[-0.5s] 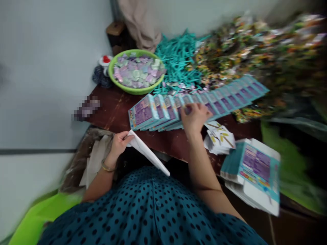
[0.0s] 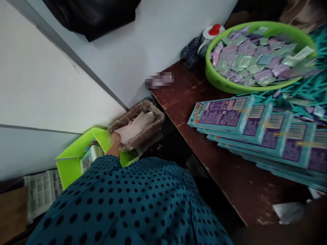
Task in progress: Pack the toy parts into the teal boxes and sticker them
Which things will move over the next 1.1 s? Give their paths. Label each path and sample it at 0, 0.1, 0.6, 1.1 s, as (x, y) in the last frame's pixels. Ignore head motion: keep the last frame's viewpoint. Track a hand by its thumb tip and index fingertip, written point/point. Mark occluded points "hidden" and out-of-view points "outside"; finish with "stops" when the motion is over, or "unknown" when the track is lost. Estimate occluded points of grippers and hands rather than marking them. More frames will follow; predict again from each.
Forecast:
left hand: (124, 129)/(121, 127) (123, 130)/(120, 129) (171, 83)/(171, 77) (241, 53)/(241, 52)

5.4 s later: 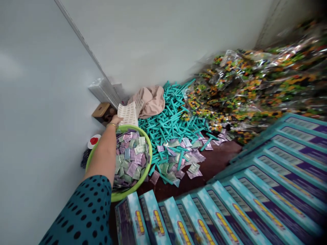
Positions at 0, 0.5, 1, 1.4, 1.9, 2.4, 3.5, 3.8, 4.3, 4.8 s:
sheet of gold stickers: (129, 113) (113, 96) outside outside hidden outside hidden hidden hidden hidden
left hand: (127, 112)/(122, 111) (105, 98)/(107, 101) outside unknown

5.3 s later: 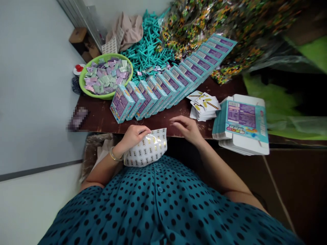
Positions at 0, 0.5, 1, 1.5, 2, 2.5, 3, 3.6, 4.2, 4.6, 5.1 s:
sheet of gold stickers: (147, 148) (144, 156) (137, 155) (127, 147) (124, 145) (130, 145) (137, 141) (149, 134) (152, 140) stops
left hand: (151, 132)/(152, 135) (148, 135)/(146, 138) (142, 134)/(141, 138) (126, 129)/(128, 132) (120, 128)/(123, 132) (129, 128)/(131, 131) (137, 124)/(139, 128) (150, 123)/(150, 125) (155, 123)/(154, 127) (155, 122)/(154, 126) (153, 122)/(152, 126)
right hand: (173, 122)/(171, 121) (158, 136)/(155, 121) (148, 132)/(141, 121) (124, 100)/(122, 88) (153, 82)/(153, 71) (162, 81)/(163, 69) (173, 78)/(176, 76) (161, 122)/(159, 118) (160, 123)/(153, 116) (158, 119)/(151, 110) (164, 109)/(159, 103)

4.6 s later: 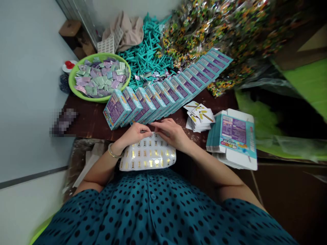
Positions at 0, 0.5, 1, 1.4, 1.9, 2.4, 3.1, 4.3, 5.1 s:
sheet of gold stickers: (148, 152) (147, 150) (147, 153) (149, 152) (162, 137) (159, 140) (158, 149) (165, 155) (159, 153)
left hand: (153, 133)/(151, 137) (150, 132)/(149, 136) (150, 136)/(148, 139) (153, 135)/(151, 139) (150, 129)/(149, 131) (156, 130)/(154, 132) (158, 135)/(158, 136) stops
right hand: (157, 131)/(150, 121) (164, 121)/(159, 115) (187, 77)/(191, 68) (192, 75)/(196, 72) (173, 134)/(173, 132) (172, 134)/(170, 134) (168, 134)/(169, 141) (172, 142)/(168, 140) (164, 134)/(169, 127)

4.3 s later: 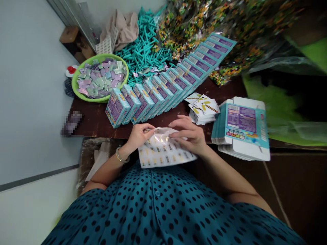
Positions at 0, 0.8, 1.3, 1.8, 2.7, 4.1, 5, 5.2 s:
sheet of gold stickers: (163, 148) (159, 148) (161, 148) (164, 149) (161, 142) (159, 139) (161, 143) (156, 141)
left hand: (156, 130)/(157, 131) (159, 129)/(159, 130) (158, 128)/(156, 132) (155, 131)/(154, 134) (155, 127)/(154, 131) (156, 125)/(156, 128) (156, 125)/(155, 128) (156, 123)/(152, 128)
right hand: (169, 135)/(165, 134) (163, 129)/(166, 121) (164, 129)/(161, 123) (199, 61)/(204, 44) (176, 89)/(177, 82) (167, 126)/(164, 125) stops

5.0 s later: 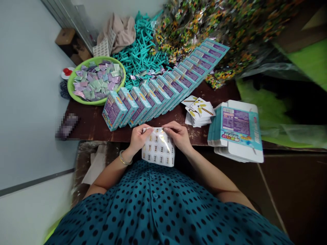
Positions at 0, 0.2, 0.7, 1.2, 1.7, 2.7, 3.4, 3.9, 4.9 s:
sheet of gold stickers: (158, 147) (153, 144) (158, 150) (151, 145) (151, 137) (157, 143) (160, 145) (165, 147) (162, 136)
left hand: (153, 128)/(152, 132) (153, 126)/(150, 131) (154, 127)/(149, 132) (149, 127)/(144, 133) (146, 122)/(143, 129) (157, 127)/(157, 129) (156, 129)/(157, 128) (156, 127)/(156, 131) (149, 125)/(146, 132)
right hand: (164, 128)/(162, 127) (163, 129)/(160, 127) (162, 130)/(159, 119) (209, 53)/(225, 31) (212, 45)/(212, 48) (159, 130)/(157, 128) (159, 129)/(160, 115) (159, 128)/(160, 115) (213, 44)/(228, 24)

